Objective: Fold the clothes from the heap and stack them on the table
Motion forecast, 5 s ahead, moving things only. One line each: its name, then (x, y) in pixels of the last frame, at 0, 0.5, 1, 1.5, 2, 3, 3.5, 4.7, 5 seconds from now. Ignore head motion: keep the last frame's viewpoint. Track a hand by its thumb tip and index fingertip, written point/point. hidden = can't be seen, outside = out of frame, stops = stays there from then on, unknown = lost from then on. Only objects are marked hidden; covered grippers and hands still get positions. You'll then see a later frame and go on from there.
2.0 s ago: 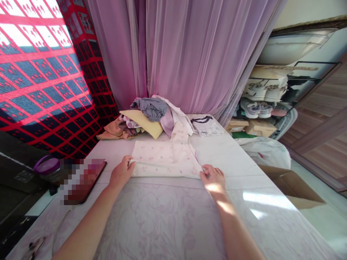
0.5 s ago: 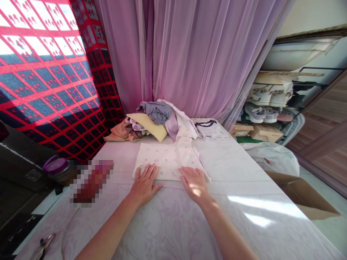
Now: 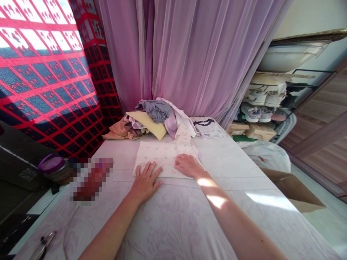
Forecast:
left hand: (161, 181)/(161, 168) (161, 180)/(161, 167) (160, 181)/(161, 169) (168, 182)/(167, 169) (176, 148)/(181, 147) (163, 139)/(167, 141) (147, 163)/(152, 162) (152, 160)/(155, 153) (152, 176)/(154, 174)
right hand: (176, 164)/(177, 166) (178, 166)/(174, 161) (171, 182)/(169, 170) (186, 179)/(186, 168) (192, 175)/(189, 169) (198, 172)/(194, 171) (200, 174)/(193, 170) stops

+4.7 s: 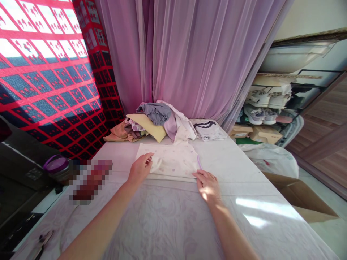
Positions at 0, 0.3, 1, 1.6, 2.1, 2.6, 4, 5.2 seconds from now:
left hand: (150, 163)/(154, 156) (150, 179)/(152, 177) (151, 167)/(154, 160) (144, 167)/(151, 161) (165, 176)/(166, 166) (154, 178)/(157, 167) (146, 166)/(148, 163) (140, 152)/(143, 152)
right hand: (200, 179)/(192, 175) (200, 179)/(192, 175) (200, 179)/(192, 175) (201, 180)/(193, 176) (167, 171)/(165, 162) (193, 180)/(191, 170) (192, 170)/(189, 167) (188, 143)/(189, 146)

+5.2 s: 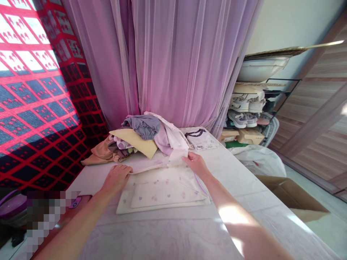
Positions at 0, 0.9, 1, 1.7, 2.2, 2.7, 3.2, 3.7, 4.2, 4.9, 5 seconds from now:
left hand: (128, 175)/(132, 174) (123, 181)/(131, 180) (129, 181)/(137, 179) (172, 178)/(169, 169) (176, 188)/(174, 187) (168, 192)/(165, 187) (153, 176)/(150, 173) (139, 169)/(133, 163) (145, 173)/(144, 169) (171, 181)/(170, 187) (172, 183)/(171, 189)
right hand: (182, 158)/(184, 161) (193, 196)/(187, 195) (193, 196)/(187, 194) (186, 201)/(174, 193) (183, 201)/(171, 195) (189, 177)/(185, 171) (191, 186)/(183, 181) (178, 166)/(179, 170) (179, 164)/(179, 167) (182, 165)/(181, 163) (182, 165)/(181, 163)

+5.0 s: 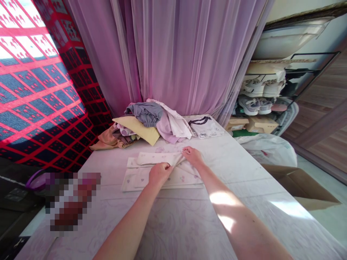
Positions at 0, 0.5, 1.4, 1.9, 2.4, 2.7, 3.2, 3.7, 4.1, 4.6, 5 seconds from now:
left hand: (172, 168)/(171, 173) (141, 167)/(142, 160) (136, 170)/(138, 171) (137, 171)/(138, 172) (148, 165)/(150, 161) (159, 167)/(155, 157) (153, 168)/(149, 156) (176, 171)/(173, 168) (175, 169)/(174, 172) (177, 167)/(179, 161) (177, 169)/(181, 164)
right hand: (183, 152)/(183, 150) (170, 169)/(168, 165) (173, 171)/(169, 170) (173, 170)/(170, 170) (169, 166)/(167, 166) (163, 163)/(165, 155) (184, 161)/(183, 155) (194, 156)/(190, 151) (196, 155)/(191, 152) (184, 163)/(181, 157) (186, 163)/(183, 156)

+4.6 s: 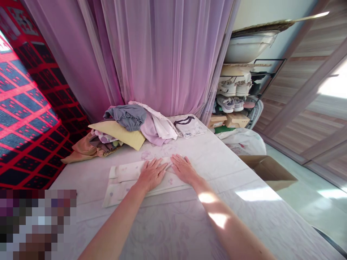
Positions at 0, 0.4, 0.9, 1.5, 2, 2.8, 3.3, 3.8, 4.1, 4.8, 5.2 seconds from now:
left hand: (164, 171)/(167, 165) (164, 173)/(168, 167) (136, 189)/(135, 173) (125, 188)/(124, 177) (123, 187)/(123, 177) (122, 188)/(119, 177) (122, 188)/(121, 177) (123, 188)/(124, 179) stops
right hand: (172, 166)/(168, 160) (173, 165)/(170, 159) (164, 169)/(163, 160) (165, 179)/(162, 172) (166, 179)/(163, 173) (165, 179)/(159, 174) (164, 176)/(159, 173) (165, 174)/(160, 173) (175, 159)/(178, 154) (155, 182)/(154, 170) (159, 190)/(157, 176)

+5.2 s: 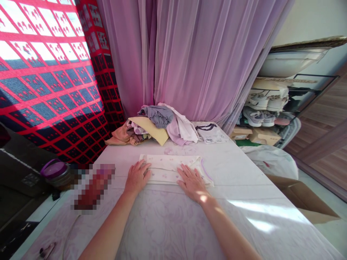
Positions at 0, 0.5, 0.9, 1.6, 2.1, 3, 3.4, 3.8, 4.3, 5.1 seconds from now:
white shirt with small purple print: (170, 169) (170, 169) (170, 169) (171, 171) (173, 170) (194, 167) stops
left hand: (148, 172)/(150, 165) (148, 171)/(148, 164) (139, 167)/(136, 167) (144, 163)/(141, 166) (153, 160)/(151, 158) (196, 152)/(195, 154) (180, 182)/(176, 164) (178, 183)/(182, 169) (188, 164)/(183, 157) (189, 171)/(182, 159)
right hand: (178, 181)/(177, 170) (174, 176)/(173, 166) (174, 178)/(173, 169) (175, 178)/(173, 170) (171, 178)/(168, 168) (198, 151)/(189, 156) (202, 165)/(199, 159) (202, 166)/(199, 163) (204, 164)/(204, 153) (193, 167)/(191, 160)

